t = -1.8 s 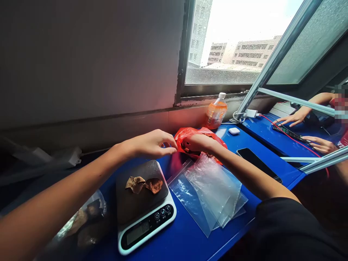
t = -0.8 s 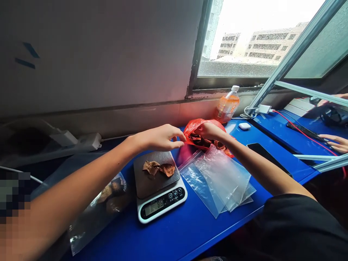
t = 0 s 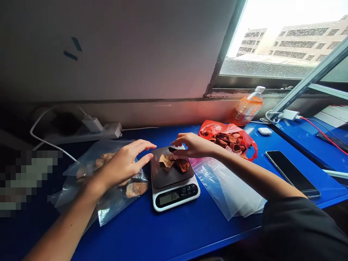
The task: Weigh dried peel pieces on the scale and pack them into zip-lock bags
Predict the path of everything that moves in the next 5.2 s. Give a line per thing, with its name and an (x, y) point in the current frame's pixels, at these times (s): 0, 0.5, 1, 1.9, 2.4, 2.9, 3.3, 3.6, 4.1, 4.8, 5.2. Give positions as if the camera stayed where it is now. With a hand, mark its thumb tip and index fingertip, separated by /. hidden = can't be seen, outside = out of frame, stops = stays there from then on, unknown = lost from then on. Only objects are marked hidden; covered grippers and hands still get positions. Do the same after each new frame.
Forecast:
clear zip-lock bag: (238, 187) (238, 187) (238, 187) (232, 186) (145, 176) (104, 178) (115, 179) (116, 176) (112, 177) (101, 180) (94, 182)
left hand: (154, 153)/(156, 149) (134, 164)/(140, 159) (140, 169)/(143, 164) (139, 169)/(142, 164) unknown
right hand: (175, 153)/(172, 148) (243, 131)/(240, 149) (204, 154)/(213, 154) (209, 160)/(210, 166) (189, 156)/(192, 145) (152, 171)/(155, 163) (149, 178)/(147, 166) (145, 179)/(148, 177) (142, 182)/(142, 176) (147, 172)/(138, 166) (140, 190)/(131, 155)

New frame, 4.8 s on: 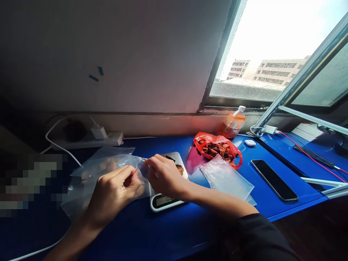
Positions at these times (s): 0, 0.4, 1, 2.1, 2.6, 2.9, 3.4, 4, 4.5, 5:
small dark dried peel piece: (170, 159) (170, 159) (170, 159) (172, 158) (183, 154) (181, 164) (184, 169) (164, 165) (155, 172) hidden
reddish-brown dried peel piece: (179, 170) (179, 170) (179, 170) (179, 170) (179, 170) (179, 170) (184, 171) (162, 168) (153, 175) (151, 176)
pale tan dried peel piece: (165, 167) (165, 167) (165, 167) (165, 167) (165, 167) (165, 167) (165, 167) (165, 167) (157, 182) (152, 184)
clear zip-lock bag: (109, 178) (105, 179) (118, 178) (120, 177) (119, 180) (119, 179) (119, 181) (119, 183) (125, 185) (126, 186)
left hand: (137, 174)/(132, 186) (137, 176)/(135, 182) (146, 186)/(145, 159) (144, 190)/(149, 161) (143, 188)/(147, 160) (143, 187)/(148, 160) (144, 190)/(149, 162) (148, 191)/(150, 161) (153, 193)/(155, 164) (156, 195)/(155, 163)
right hand: (147, 174)/(140, 169) (141, 189)/(136, 158) (158, 169)/(155, 154) (180, 158)/(172, 156) (185, 160)/(182, 156) (183, 167)/(184, 165) (188, 171)/(185, 173) (169, 165)/(166, 166) (160, 175)/(157, 167) (152, 172)/(153, 165)

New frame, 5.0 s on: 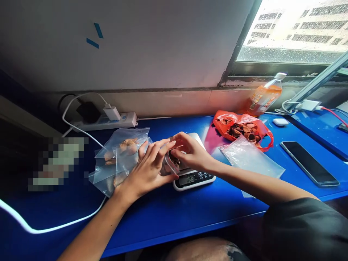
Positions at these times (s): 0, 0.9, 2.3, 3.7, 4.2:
reddish-brown dried peel piece: (175, 157) (167, 143) (190, 205) (197, 204) (202, 221)
pale tan dried peel piece: (173, 165) hidden (188, 200) (192, 204) (191, 220)
clear zip-lock bag: (147, 165) (148, 152) (184, 174) (192, 181) (191, 204)
left hand: (176, 173)/(174, 143) (168, 156)/(151, 124) unknown
right hand: (172, 152)/(172, 145) (177, 133)/(177, 133) (204, 148)/(203, 138) (215, 157)/(206, 148) (199, 168)/(190, 157)

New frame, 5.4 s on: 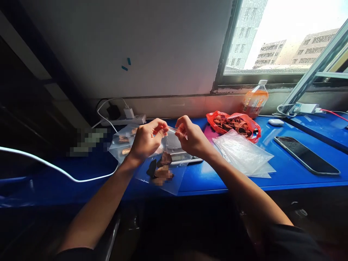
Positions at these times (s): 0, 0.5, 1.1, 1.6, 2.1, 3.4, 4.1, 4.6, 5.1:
pale tan dried peel piece: (163, 175) (159, 174) (169, 176) (147, 147) hidden hidden hidden hidden hidden
clear zip-lock bag: (164, 162) (160, 160) (165, 159) (144, 134) (132, 137) (126, 144) stops
dark curled dried peel piece: hidden hidden hidden hidden hidden hidden hidden (230, 117) (183, 138)
left hand: (168, 128)/(167, 130) (163, 129)/(161, 132) (161, 135)/(161, 136) (123, 114)/(122, 113) (135, 116)/(128, 106) (160, 134)/(158, 131) (161, 135)/(160, 132) stops
right hand: (178, 135)/(175, 128) (173, 138)/(172, 139) (174, 135)/(174, 135) (190, 123)/(188, 123) (227, 126)/(228, 127) unknown

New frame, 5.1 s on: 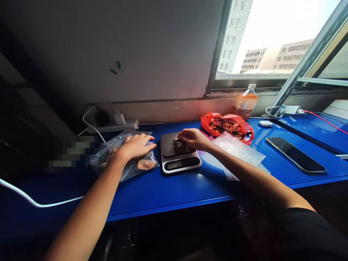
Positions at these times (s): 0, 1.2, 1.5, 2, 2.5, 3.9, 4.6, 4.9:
left hand: (154, 144)/(153, 139) (177, 140)/(177, 134) (175, 140)/(175, 134) (176, 143)/(177, 136) (175, 143)/(176, 134) (174, 142)/(176, 140) (170, 138)/(171, 137) (169, 137)/(170, 136)
right hand: (180, 138)/(178, 139) (180, 136)/(178, 135) (181, 138)/(177, 134) (182, 138)/(177, 136) (182, 139)/(176, 140) (226, 128)/(220, 128) (226, 125)/(222, 119) (221, 127)/(217, 120)

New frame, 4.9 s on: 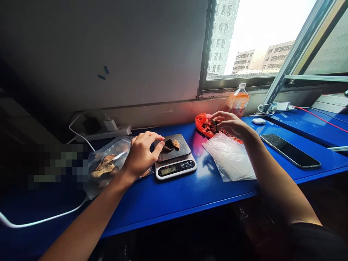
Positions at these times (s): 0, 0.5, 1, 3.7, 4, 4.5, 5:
brown dried peel piece: (214, 125) (183, 139) (181, 144) stops
clear zip-lock bag: (229, 154) (229, 154) (229, 154) (199, 141) (166, 152) (146, 152) (147, 171)
left hand: (162, 142)/(164, 141) (171, 149)/(174, 146) (156, 139)/(160, 137) (151, 161)/(154, 151) (175, 139)/(178, 132) (153, 144)/(157, 150) (120, 128)/(135, 149)
right hand: (216, 129)/(211, 122) (185, 140)/(188, 139) (197, 119)/(204, 132) (207, 123)/(208, 127) (183, 138)/(183, 139) (165, 138)/(170, 138) (165, 156)/(167, 160)

